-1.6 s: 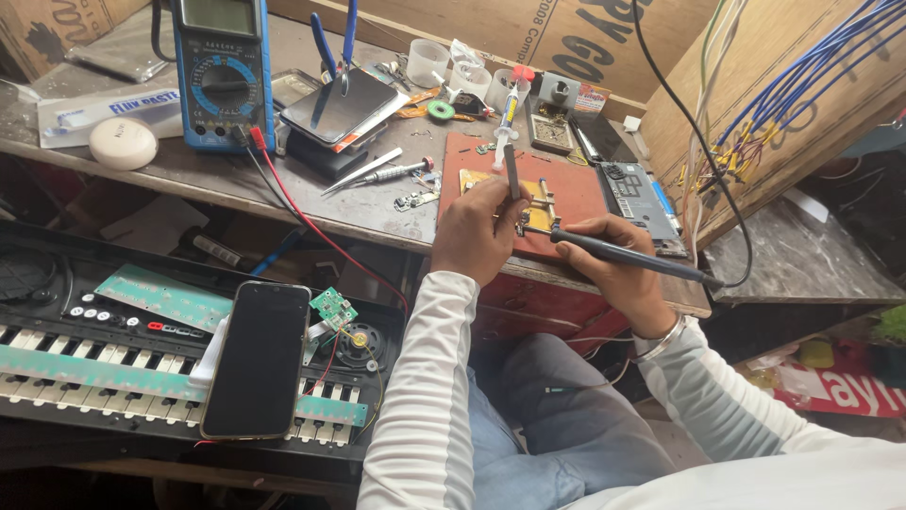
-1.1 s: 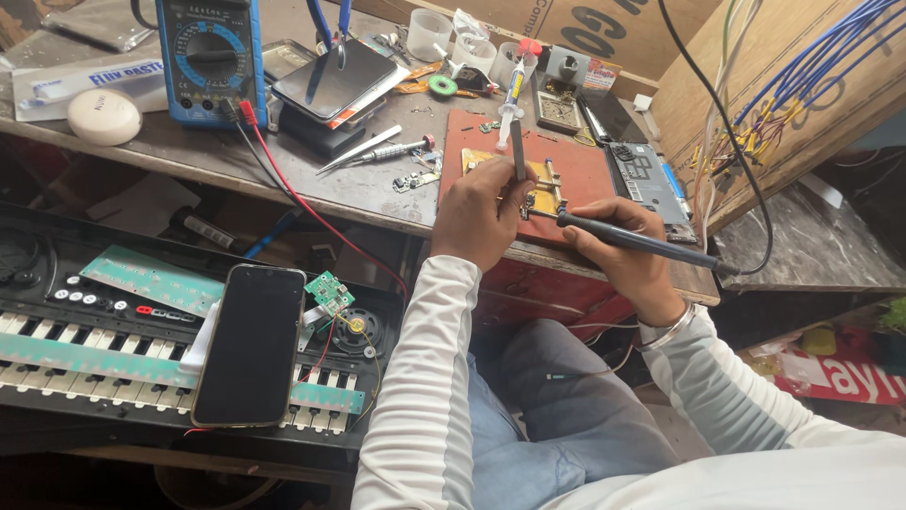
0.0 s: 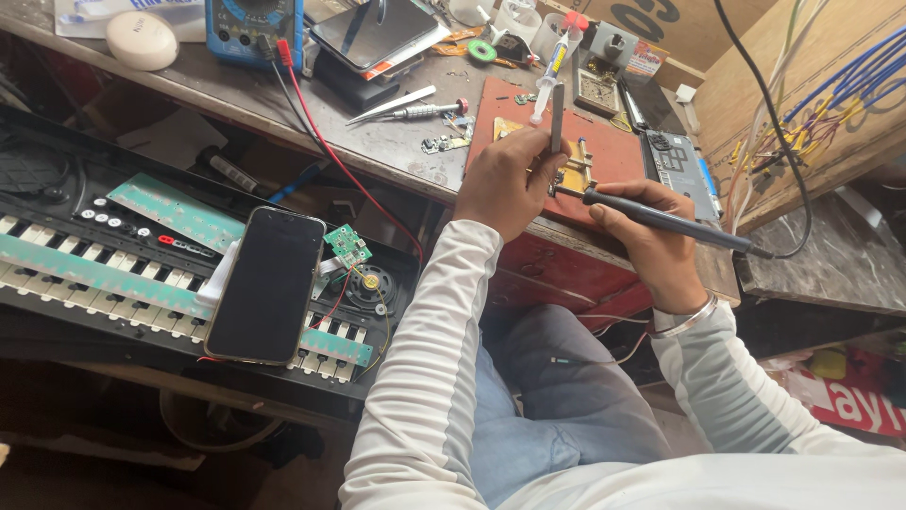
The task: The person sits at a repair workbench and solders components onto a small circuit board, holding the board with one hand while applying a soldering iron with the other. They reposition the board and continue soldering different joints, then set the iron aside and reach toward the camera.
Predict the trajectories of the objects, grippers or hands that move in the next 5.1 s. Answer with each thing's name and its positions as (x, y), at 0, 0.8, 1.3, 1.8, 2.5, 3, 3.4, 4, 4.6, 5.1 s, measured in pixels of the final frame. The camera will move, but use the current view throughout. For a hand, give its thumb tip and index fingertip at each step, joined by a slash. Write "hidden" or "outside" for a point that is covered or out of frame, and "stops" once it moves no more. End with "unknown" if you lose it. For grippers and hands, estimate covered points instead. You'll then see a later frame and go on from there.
dark blue soldering iron: (655, 218) (679, 210) (696, 212) (735, 194) (770, 170) (807, 128) (861, 50) outside outside outside
flat metal tweezers: (556, 129) (566, 116) (584, 108) (578, 90) (589, 52) outside outside outside outside outside
left hand: (563, 156)/(559, 145) (574, 143)/(570, 134) (592, 136)/(586, 128) (592, 117)/(589, 114) (608, 78)/(607, 79) (645, 18)/(645, 22) outside outside outside outside
right hand: (598, 209)/(601, 193) (619, 193)/(626, 189) (629, 195)/(636, 189) (673, 164)/(668, 164) (711, 138)/(696, 141) (732, 93)/(718, 98) (775, 14)/(754, 24) outside outside outside/(834, 0)

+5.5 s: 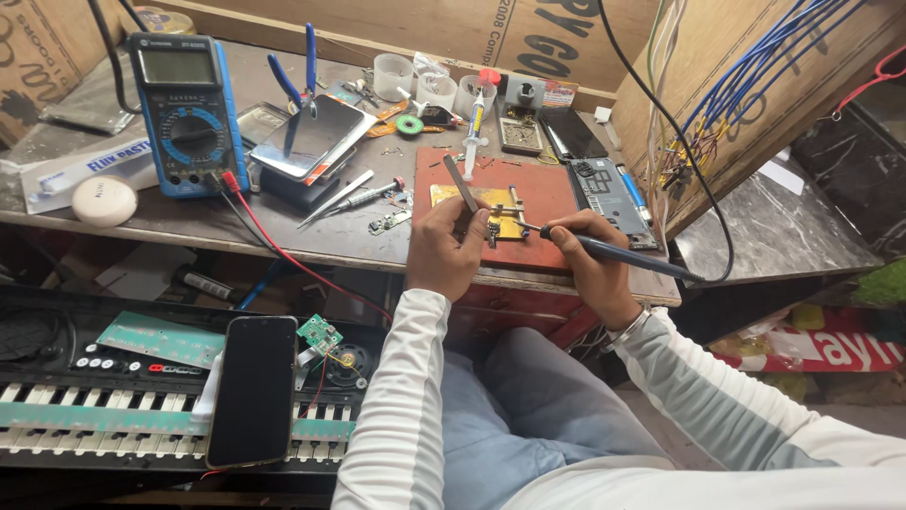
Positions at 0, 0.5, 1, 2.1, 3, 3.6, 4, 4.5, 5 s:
dark blue soldering iron: (614, 252) (592, 288) (588, 278) (584, 279) (591, 280) (583, 278) (576, 279) (565, 295) (545, 303)
flat metal tweezers: (466, 193) (434, 231) (436, 224) (435, 226) (438, 226) (430, 227) (429, 230) (434, 230) (424, 234)
left hand: (485, 210)/(483, 211) (455, 250)/(455, 248) (456, 244)/(457, 241) (455, 246)/(457, 243) (459, 245)/(460, 243) (449, 246)/(452, 244) (449, 249)/(449, 248) (450, 246)/(449, 242) (438, 250)/(438, 245)
right hand: (555, 230)/(552, 229) (535, 266)/(530, 264) (532, 260)/(528, 257) (531, 260)/(526, 256) (536, 261)/(530, 257) (530, 259)/(526, 253) (520, 271)/(524, 251) (510, 281)/(515, 273) (490, 290)/(494, 278)

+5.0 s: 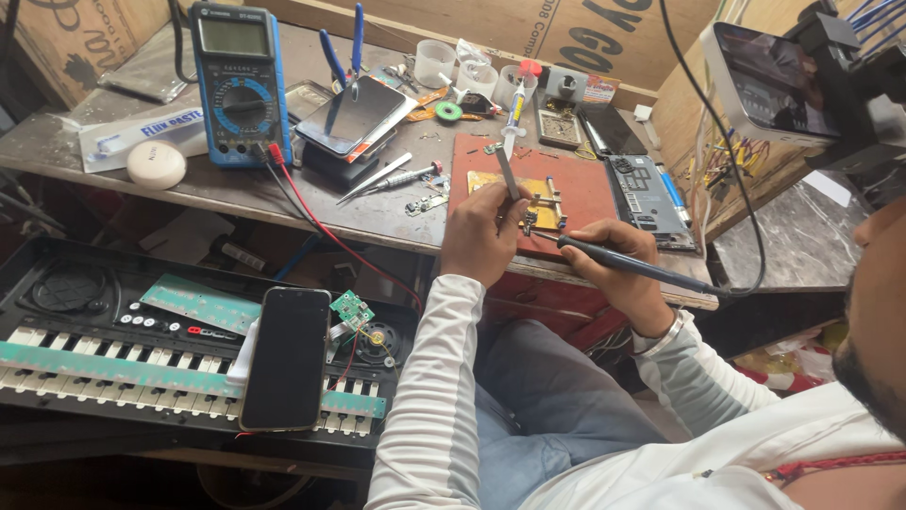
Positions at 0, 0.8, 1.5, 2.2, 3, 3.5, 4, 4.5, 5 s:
dark blue soldering iron: (626, 264) (551, 272) (533, 276) (530, 288) (539, 286) (542, 290) (541, 287) (537, 286) (537, 280)
flat metal tweezers: (511, 183) (456, 183) (450, 201) (455, 212) (470, 222) (472, 224) (469, 220) stops
left hand: (525, 199)/(523, 195) (464, 198)/(463, 194) (459, 217)/(456, 212) (462, 228)/(460, 224) (477, 235)/(474, 229) (480, 237)/(477, 232) (476, 233)/(474, 227) stops
right hand: (567, 249)/(571, 237) (503, 254)/(512, 242) (495, 261)/(502, 250) (492, 270)/(500, 261) (504, 270)/(512, 263) (506, 275)/(513, 267) (503, 271)/(510, 263) stops

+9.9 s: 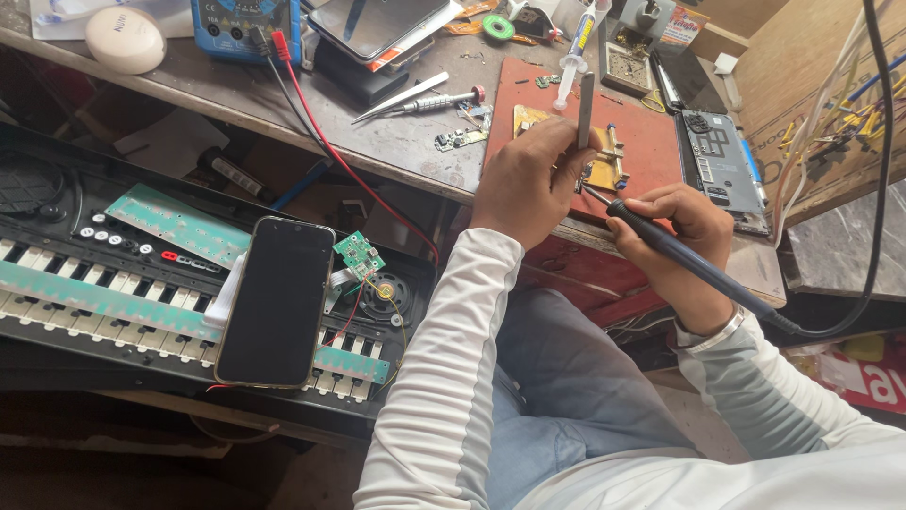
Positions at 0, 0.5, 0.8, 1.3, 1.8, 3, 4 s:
dark blue soldering iron: (681, 254) (677, 256) (681, 255) (679, 258) (697, 258) (747, 283) (737, 287)
flat metal tweezers: (585, 125) (582, 125) (585, 123) (586, 122) (602, 112) (652, 140) (646, 148)
left hand: (590, 149)/(590, 138) (588, 152)/(587, 138) (589, 149)/(590, 137) (591, 148)/(591, 135) (609, 143)/(606, 131) (661, 170)/(660, 158) (651, 179)/(650, 168)
right hand: (616, 220)/(632, 208) (612, 222)/(632, 212) (615, 222)/(633, 212) (613, 222)/(633, 211) (628, 222)/(649, 210) (671, 243)/(698, 237) (665, 250)/(690, 241)

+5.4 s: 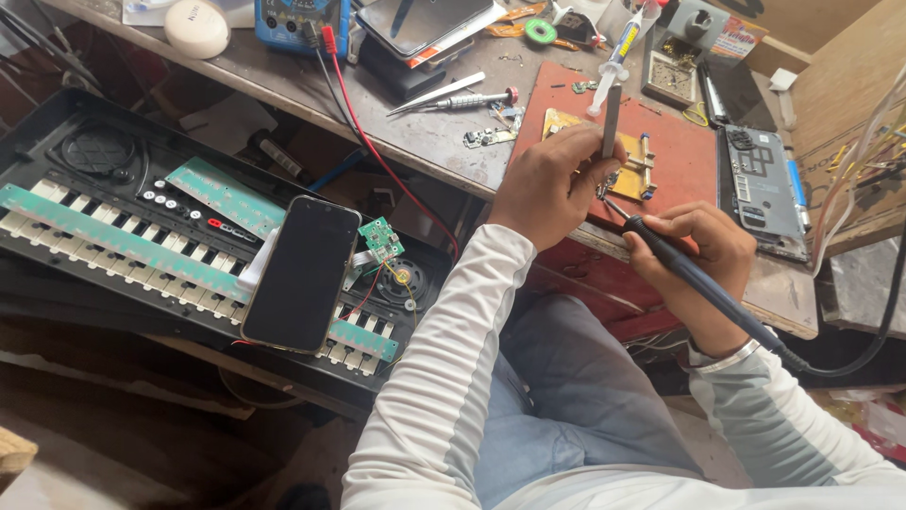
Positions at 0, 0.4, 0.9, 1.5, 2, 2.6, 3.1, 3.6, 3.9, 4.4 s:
dark blue soldering iron: (694, 276) (686, 292) (672, 282) (697, 261) (688, 253) (696, 264) (701, 265) (686, 263) (679, 257) (684, 255)
flat metal tweezers: (610, 135) (602, 153) (584, 138) (609, 112) (603, 108) (614, 128) (619, 131) (607, 131) (600, 127) (603, 124)
left hand: (615, 163)/(614, 152) (607, 182)/(607, 171) (589, 165)/(589, 154) (615, 141)/(615, 129) (606, 136)/(608, 124) (618, 150)/(622, 141) (620, 155)/(624, 146) (609, 153)/(610, 142) (603, 148)/(604, 139) (606, 145)/(608, 135)
right hand: (632, 234)/(655, 228) (626, 251)/(647, 243) (613, 239)/(634, 231) (633, 219)/(656, 213) (626, 214)/(647, 203) (635, 225)/(655, 215) (639, 227)/(657, 215) (626, 222)/(645, 214) (620, 219)/(640, 210) (624, 215)/(645, 205)

